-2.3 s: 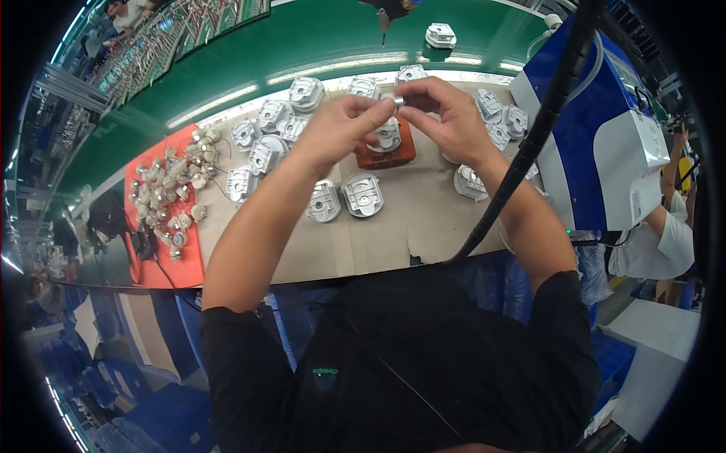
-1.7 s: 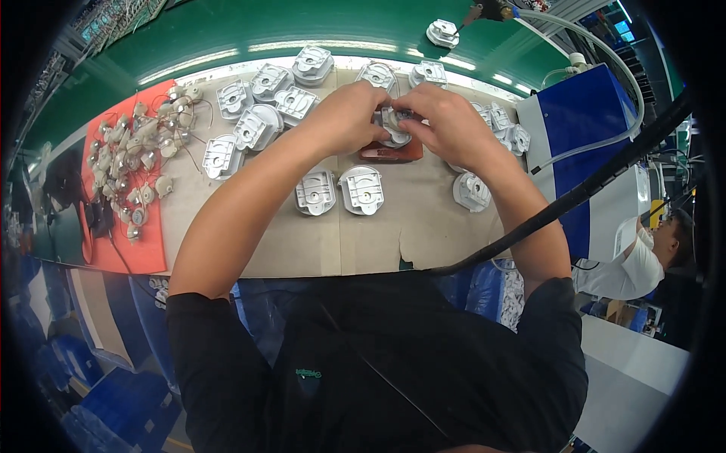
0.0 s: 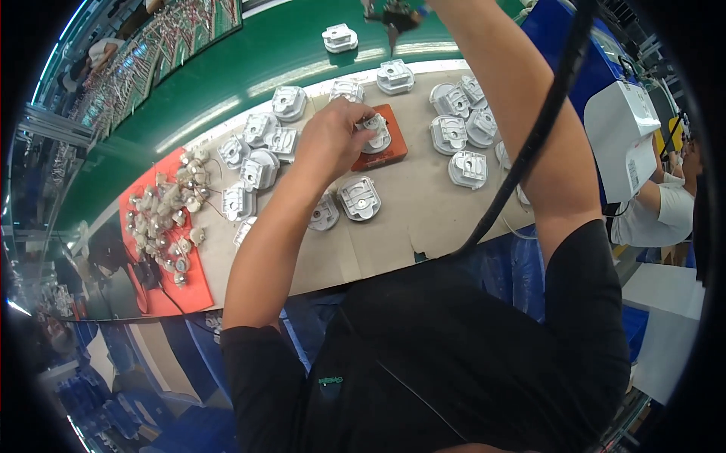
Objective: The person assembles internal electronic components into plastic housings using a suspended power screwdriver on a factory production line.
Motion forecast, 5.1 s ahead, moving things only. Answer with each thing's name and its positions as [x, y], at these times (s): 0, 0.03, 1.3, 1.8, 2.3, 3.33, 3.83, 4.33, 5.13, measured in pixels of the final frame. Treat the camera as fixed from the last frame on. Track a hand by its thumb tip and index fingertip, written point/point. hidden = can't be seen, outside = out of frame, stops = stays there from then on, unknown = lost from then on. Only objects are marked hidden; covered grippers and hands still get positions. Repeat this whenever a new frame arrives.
white plastic housing: [375, 135] [374, 135] [374, 138] [372, 135] [376, 135] [240, 187] [284, 326] [279, 323] hidden
small wired motor pump: [373, 122] [371, 122] [372, 123] [375, 126] [379, 124] [227, 186] [282, 324] [278, 321] hidden
suspended power screwdriver: [397, 14] [397, 21] [376, 79] [356, 69] [342, 75] hidden hidden hidden outside
white plastic housing: [339, 39] [339, 39] [339, 39] [339, 39] [339, 39] [339, 39] [339, 39] [262, 67] [194, 108]
left hand: [368, 132]/[368, 115] [365, 132]/[366, 114] [371, 130]/[369, 115] [366, 149]/[363, 117] [371, 150]/[364, 122] [255, 210]/[215, 187] [286, 327]/[288, 326] [287, 317]/[289, 322] [197, 115]/[198, 88]

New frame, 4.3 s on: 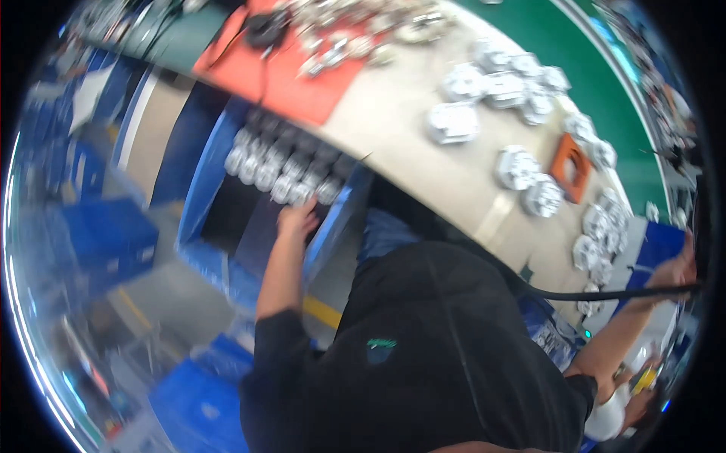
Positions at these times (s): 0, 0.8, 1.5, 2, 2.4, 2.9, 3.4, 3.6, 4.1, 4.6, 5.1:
white plastic housing: outside outside [533, 68] [588, 172] [585, 170] [585, 170] [585, 170] [585, 170] [585, 170] [578, 167] [572, 164]
small wired motor pump: hidden hidden hidden hidden hidden hidden [385, 23] outside [599, 142] [618, 193] [595, 165]
left hand: [315, 197]/[308, 203] outside [579, 167]/[575, 132] [589, 183]/[573, 138] [392, 40]/[382, 22] [394, 46]/[384, 20] [395, 12]/[385, 4] outside [596, 157]/[606, 117] [618, 209]/[625, 174] [561, 156]/[578, 135]
right hand: [690, 223]/[698, 216] [646, 304]/[656, 303] [628, 272]/[636, 271] [617, 276]/[622, 273] [615, 281]/[621, 275] [616, 278]/[622, 271] [616, 274]/[620, 269] [616, 272]/[621, 267] [612, 234]/[631, 215] [618, 207]/[624, 182] [599, 172]/[602, 157]

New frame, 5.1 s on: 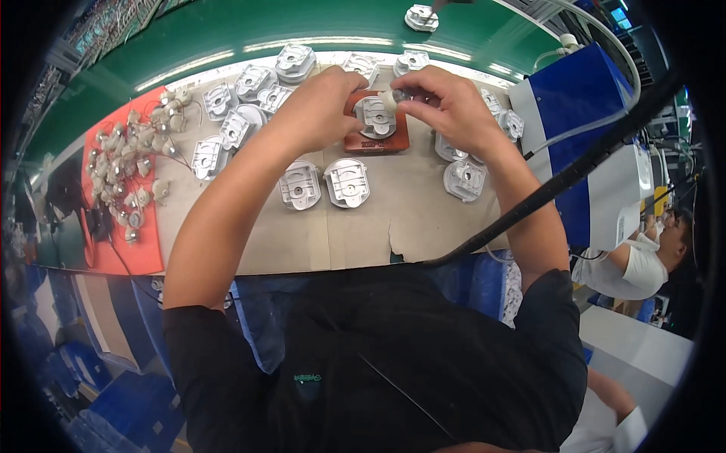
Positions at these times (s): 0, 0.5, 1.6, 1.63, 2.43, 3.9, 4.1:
suspended power screwdriver: [448, 2] [448, 2] [448, 2] [448, 2] [447, 36] [410, 35] [399, 38]
small wired motor pump: [394, 99] [382, 110] [384, 109] [384, 107] [379, 106] [385, 109] [386, 109]
left hand: [354, 123]/[361, 84] [367, 125]/[369, 102] [369, 111]/[362, 82] [371, 111]/[364, 83] [372, 116]/[367, 99] [367, 133]/[368, 103] [368, 130]/[370, 98]
right hand: [404, 101]/[397, 82] [393, 113]/[388, 96] [461, 40]/[473, 8] [474, 17]/outside outside outside outside

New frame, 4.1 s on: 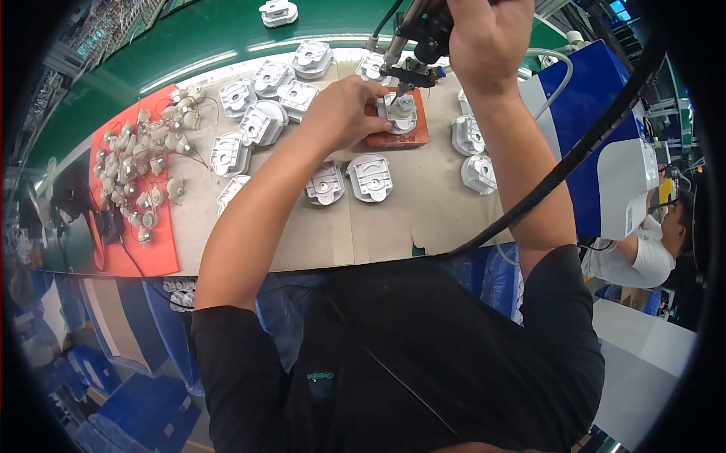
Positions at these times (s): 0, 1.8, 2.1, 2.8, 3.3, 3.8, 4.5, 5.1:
suspended power screwdriver: [424, 36] hidden hidden outside stops
white plastic housing: [398, 114] [259, 302] [261, 299] hidden hidden hidden hidden hidden
small wired motor pump: [404, 105] [259, 300] [260, 297] hidden hidden hidden hidden hidden
white plastic housing: [278, 12] hidden hidden [183, 47] outside [344, 143] [328, 137] [328, 137]
white plastic housing: hidden [505, 46] [505, 46] [505, 46] [487, 31] [467, 18] [403, 114] [398, 115]
left hand: [387, 126]/[387, 94] [266, 305]/[267, 309] [270, 298]/[270, 306] [182, 60]/[177, 24] [278, 6]/outside [353, 152]/[332, 128] [255, 139]/[233, 129] [170, 193]/[174, 181]

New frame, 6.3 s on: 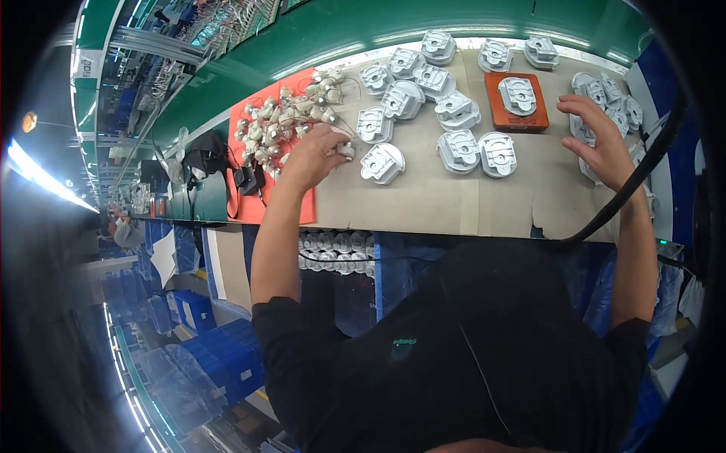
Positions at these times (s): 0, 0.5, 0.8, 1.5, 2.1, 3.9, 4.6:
suspended power screwdriver: outside outside outside outside outside outside [554, 36]
small wired motor pump: [345, 148] [348, 102] [521, 96] [525, 91] stops
left hand: [343, 158]/[347, 141] [347, 112]/[347, 88] [513, 92]/[522, 87] [516, 110]/[510, 86] stops
right hand: [571, 143]/[564, 107] [554, 122]/[543, 81] [534, 109]/[515, 76] [539, 101]/[526, 80] [540, 96]/[524, 84] unknown

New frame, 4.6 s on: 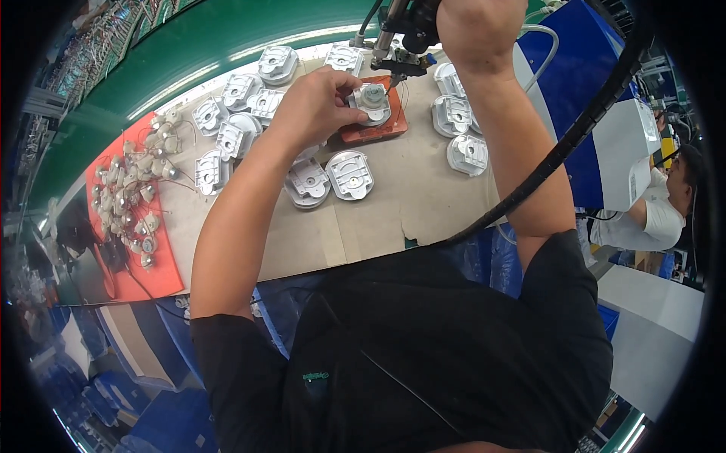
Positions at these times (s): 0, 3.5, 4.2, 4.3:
suspended power screwdriver: [411, 32] outside stops
white plastic housing: [371, 106] [209, 328] hidden hidden
small wired motor pump: [372, 94] [208, 326] hidden hidden
left hand: [362, 119]/[357, 90] [206, 324]/[214, 329] [159, 214]/[151, 210] [167, 206]/[159, 201]
right hand: outside [461, 36]/[473, 20] [412, 7]/outside [413, 5]/outside

